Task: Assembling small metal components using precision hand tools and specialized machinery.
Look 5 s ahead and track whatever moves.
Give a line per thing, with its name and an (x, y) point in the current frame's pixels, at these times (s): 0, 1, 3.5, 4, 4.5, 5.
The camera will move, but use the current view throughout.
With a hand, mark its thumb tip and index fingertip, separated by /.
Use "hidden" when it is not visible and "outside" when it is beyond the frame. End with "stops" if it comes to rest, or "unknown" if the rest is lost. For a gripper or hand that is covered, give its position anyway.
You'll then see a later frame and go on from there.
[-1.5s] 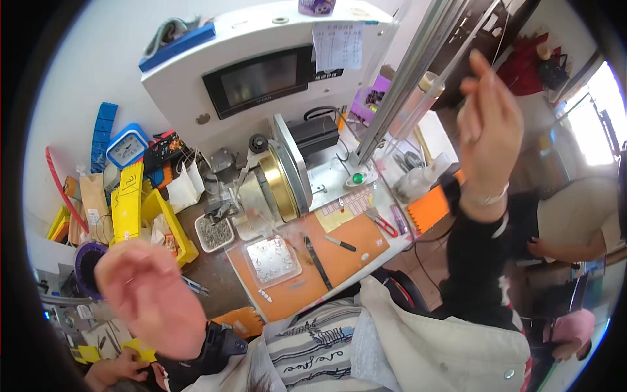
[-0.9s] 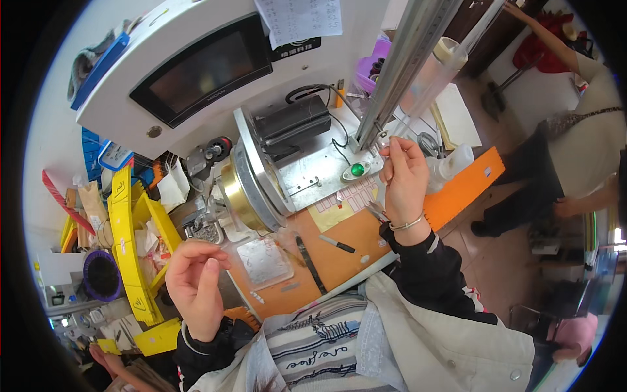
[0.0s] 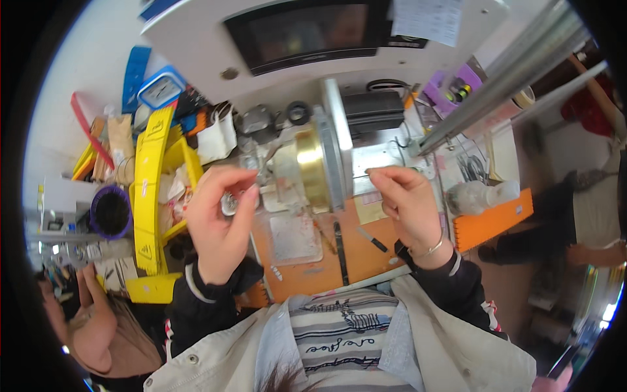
left hand: (252, 192)/(251, 175) (261, 176)/(264, 142) (250, 187)/(247, 153) (247, 184)/(243, 149) (209, 189)/(220, 175) (264, 237)/(265, 228)
right hand: (374, 177)/(367, 174) (511, 231)/(514, 205) unknown

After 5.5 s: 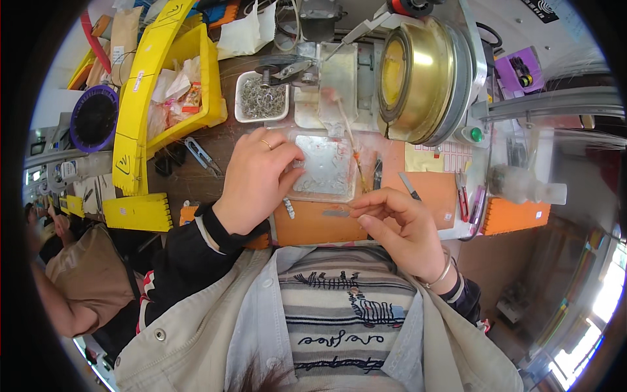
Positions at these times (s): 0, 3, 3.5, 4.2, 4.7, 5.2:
thin clear fishing line: hidden (328, 203) (325, 187) (293, 109) (285, 80) (303, 71)
right hand: (362, 219)/(353, 204) (336, 202)/(339, 200) (315, 184)/(319, 186) (332, 112)/(324, 105) (329, 91)/(322, 92) (329, 97)/(329, 97)

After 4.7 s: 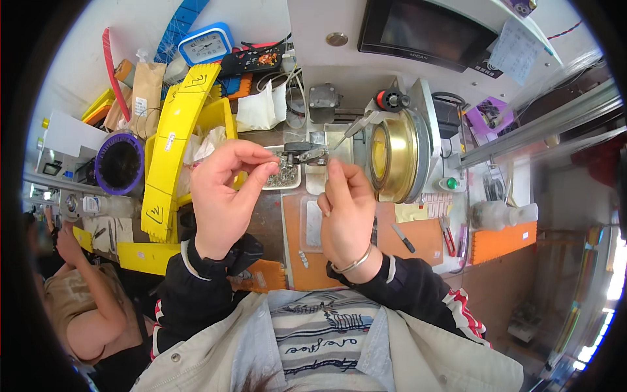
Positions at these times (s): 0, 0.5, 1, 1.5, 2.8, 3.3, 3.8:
thin clear fishing line: (305, 160) (318, 154) (329, 172) (331, 150) (329, 158) (317, 158) (304, 158)
left hand: (268, 166)/(266, 154) (293, 147)/(294, 131) (315, 149)/(316, 134) (318, 151)/(322, 145) (307, 198)/(285, 153) (347, 184)/(348, 161) (274, 154)/(277, 158)
right hand: (336, 167)/(330, 167) (337, 173)/(336, 172) (331, 200)/(331, 201) (333, 156)/(331, 156) (332, 154)/(334, 156) (308, 199)/(307, 187) (326, 193)/(333, 171)

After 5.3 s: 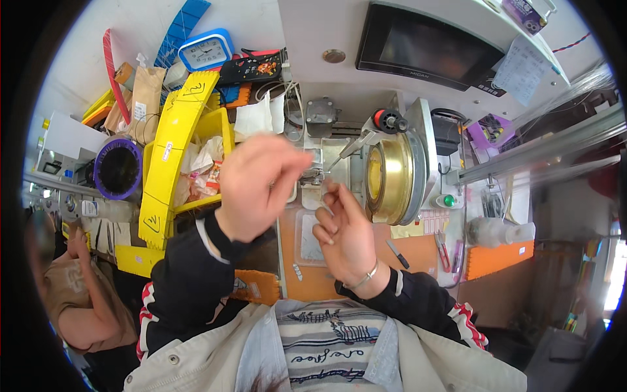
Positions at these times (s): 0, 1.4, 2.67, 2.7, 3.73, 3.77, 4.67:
thin clear fishing line: (321, 171) (325, 201) (314, 181) (314, 181) (322, 194) (322, 199) hidden
left hand: (300, 170)/(310, 160) (313, 216)/(318, 213) (290, 174)/(296, 180) (292, 175)/(297, 179) (304, 188)/(313, 176) (310, 190)/(320, 178) (319, 202)/(323, 204)
right hand: (342, 184)/(330, 187) (332, 189)/(330, 178) (330, 174)/(331, 177) (328, 174)/(331, 176) (327, 195)/(324, 201) (325, 201)/(322, 208) (365, 237)/(351, 224)

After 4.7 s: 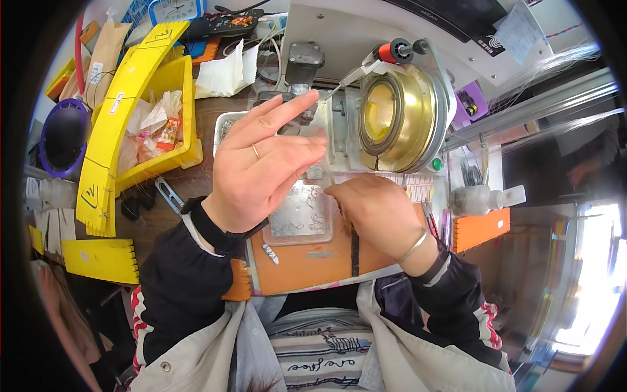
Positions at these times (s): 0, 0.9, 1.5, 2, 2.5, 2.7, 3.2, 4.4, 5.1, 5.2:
thin swab-tipped applicator stick: (328, 176) (346, 194) (344, 198) (372, 172) (342, 203) (317, 203) stops
left hand: (306, 152)/(315, 150) (309, 149)/(314, 144) (304, 157)/(315, 152) (301, 158)/(314, 149) (302, 157)/(313, 149) (294, 148)/(303, 146) (289, 143)/(300, 143) (298, 158)/(311, 155) stops
right hand: (350, 207)/(333, 191) (338, 198)/(329, 178) (356, 216)/(346, 197) (384, 214)/(374, 187) (347, 223)/(335, 179) (367, 226)/(354, 193) (428, 189)/(429, 161) (375, 246)/(386, 214) (372, 248)/(382, 219) (372, 248)/(383, 221)

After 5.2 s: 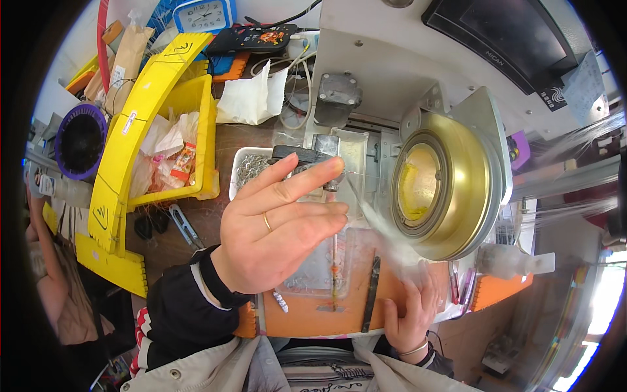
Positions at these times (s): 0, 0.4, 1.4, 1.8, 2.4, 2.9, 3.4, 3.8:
right hand: (387, 301)/(403, 276) (384, 299)/(401, 276) (389, 299)/(403, 272) (385, 299)/(401, 275) (389, 299)/(401, 272) (391, 299)/(403, 275) (397, 313)/(411, 292) (377, 301)/(378, 278)

